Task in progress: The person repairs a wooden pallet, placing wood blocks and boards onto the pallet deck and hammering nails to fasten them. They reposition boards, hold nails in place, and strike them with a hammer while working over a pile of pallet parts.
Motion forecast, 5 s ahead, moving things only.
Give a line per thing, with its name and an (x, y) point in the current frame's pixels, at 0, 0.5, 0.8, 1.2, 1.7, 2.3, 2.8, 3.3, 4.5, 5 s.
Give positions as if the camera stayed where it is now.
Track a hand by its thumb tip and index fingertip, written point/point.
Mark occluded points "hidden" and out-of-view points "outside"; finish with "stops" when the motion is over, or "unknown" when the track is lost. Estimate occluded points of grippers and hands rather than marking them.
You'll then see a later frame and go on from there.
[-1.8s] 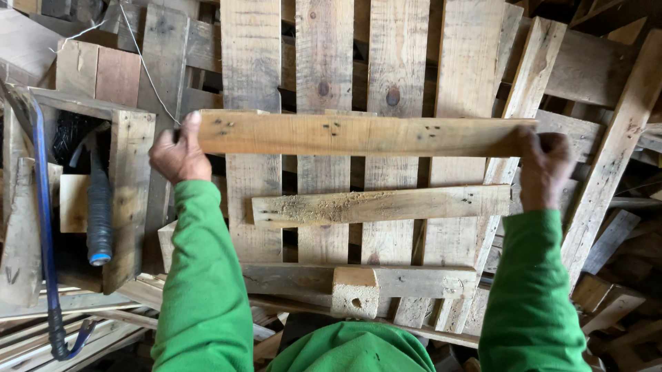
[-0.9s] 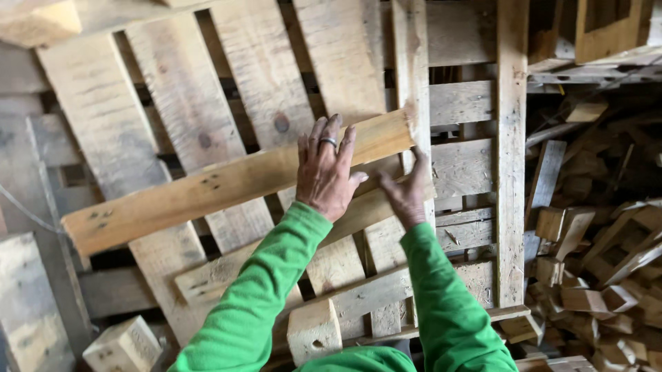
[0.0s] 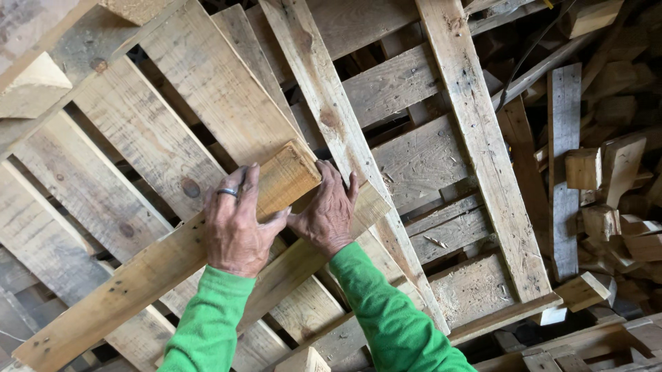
orange-tan wooden plank: (174, 257) (172, 258) (169, 258) (168, 251) (151, 202) stops
left hand: (284, 209)/(255, 164) (285, 208)/(256, 163) (289, 204)/(258, 158) (299, 195)/(259, 146) (241, 319)/(220, 308) outside outside outside outside outside
right hand: (276, 214)/(320, 161) (277, 213)/(320, 160) (288, 201)/(322, 156) (301, 186)/(329, 147) (269, 273)/(259, 263) outside outside outside (1, 369)/outside (13, 359)/outside

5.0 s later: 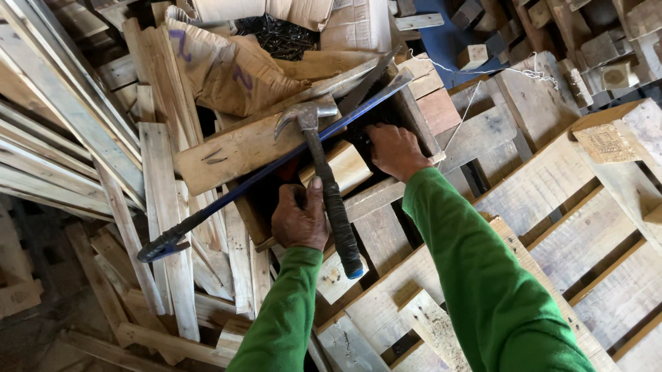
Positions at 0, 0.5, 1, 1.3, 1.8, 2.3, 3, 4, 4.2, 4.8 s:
handful of dark nails: hidden (387, 132) (410, 228) (427, 333) outside outside outside outside outside outside
left hand: (319, 180)/(305, 198) (315, 177)/(303, 188) (390, 213)/(414, 212) (407, 291)/(425, 313) outside outside outside outside outside outside
right hand: (371, 148)/(364, 127) (393, 135)/(391, 132) (402, 241)/(399, 226) (441, 359)/(442, 342) outside outside outside outside outside outside

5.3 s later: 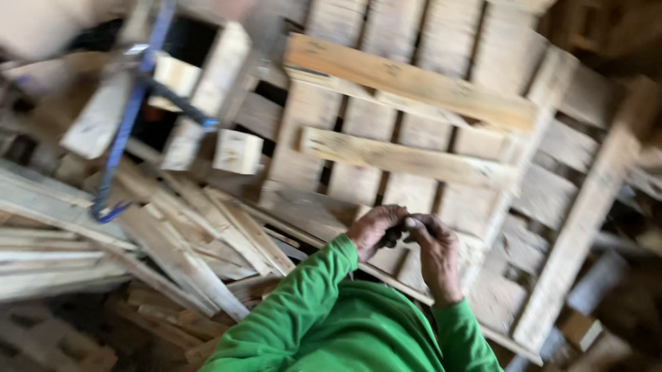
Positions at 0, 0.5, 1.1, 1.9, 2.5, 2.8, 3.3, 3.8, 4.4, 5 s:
claw hammer with wrapped grip: (172, 97) (172, 97) (183, 98) (502, 217) (477, 206) (499, 203) (538, 181) outside outside outside
handful of dark nails: (397, 229) (261, 224) (361, 179) (493, 120) (491, 123) (489, 118) (492, 119) (492, 97) (495, 96) (506, 96)
left hand: (403, 211)/(405, 222) (264, 205)/(270, 208) (285, 220)/(288, 224) (507, 125)/(502, 121) (502, 129)/(503, 123) (505, 132)/(508, 125) (511, 134)/(511, 127) (502, 96)/(502, 95) (504, 94)/(503, 87) (513, 89)/(515, 81)
right hand: (412, 221)/(408, 219) (222, 119)/(235, 105) (238, 168)/(243, 154) (475, 233)/(468, 232) (461, 219)/(452, 231) (485, 217)/(469, 225) (526, 200)/(506, 213) (645, 222)/(603, 208) outside outside

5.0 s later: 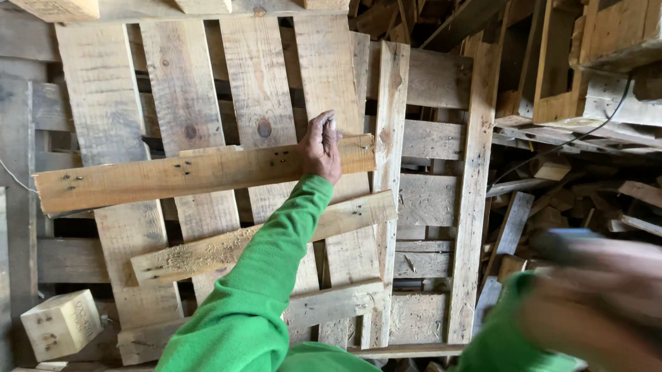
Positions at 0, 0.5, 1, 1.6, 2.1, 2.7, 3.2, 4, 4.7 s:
claw hammer with wrapped grip: (621, 258) (615, 246) (391, 205) (386, 212) (409, 229) (585, 352) (489, 279) (410, 218) (358, 224)
handful of dark nails: (330, 125) (323, 131) (319, 128) (318, 149) (322, 149) (303, 125) (301, 121) stops
left hand: (333, 116)/(333, 105) (333, 119)/(331, 119) (333, 117)/(331, 121) (335, 145)/(336, 149) (349, 161)/(347, 154) (314, 115)/(318, 104) (306, 107)/(301, 99) (305, 107)/(300, 99) (299, 109)/(297, 102)
right hand: (606, 314)/(587, 270) (503, 252)/(485, 228) (382, 232)/(381, 237) (370, 243)/(373, 247) (391, 267)/(384, 271) (493, 317)/(460, 288) (636, 325)/(573, 292) (404, 235)/(398, 243) (363, 254)/(371, 261)

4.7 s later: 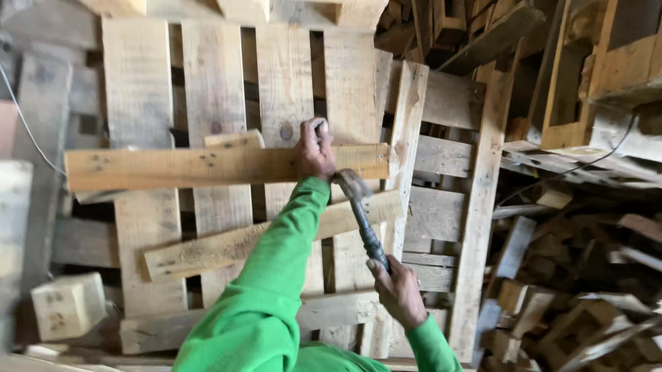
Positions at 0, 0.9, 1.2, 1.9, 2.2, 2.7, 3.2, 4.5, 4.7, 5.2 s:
orange-tan wooden plank: (228, 166) (229, 177) (238, 182) (240, 181) (250, 159) (250, 159) (245, 158) (211, 157) (207, 157) (234, 153)
claw hammer with wrapped grip: (367, 232) (356, 256) stops
left hand: (323, 117)/(321, 112) (333, 203)/(324, 150) (338, 202)/(327, 156) (344, 203)/(332, 154) (312, 193)/(294, 166) (100, 178)/(102, 178) (129, 187)/(109, 175) (123, 185)/(108, 173) (128, 186)/(111, 174) (133, 177)/(101, 140)
right hand: (369, 262)/(376, 270) (364, 230)/(379, 208) (360, 195)/(368, 176) (365, 195)/(370, 175) (373, 187)/(388, 167) (216, 223)/(209, 194) (175, 177)/(163, 140) (170, 178)/(168, 152) (165, 176)/(165, 151) (195, 126)/(178, 134)

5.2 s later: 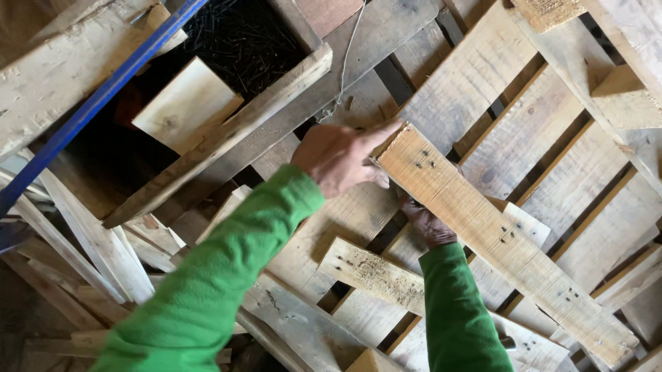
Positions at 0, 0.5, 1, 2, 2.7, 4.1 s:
claw hammer with wrapped grip: (506, 342) (506, 342) (506, 342) (461, 344) (467, 335) (479, 270)
handful of dark nails: hidden hidden hidden outside (405, 157) (397, 150)
left hand: (387, 177)/(392, 122) (369, 165)/(405, 114) (357, 149)/(347, 142) (409, 352)/(409, 355) (428, 158)/(425, 152) (417, 173)/(415, 169)
right hand: (449, 163)/(425, 154) (451, 161)/(421, 155) (407, 192)/(427, 165) outside outside/(438, 363) (474, 305)/(443, 304)

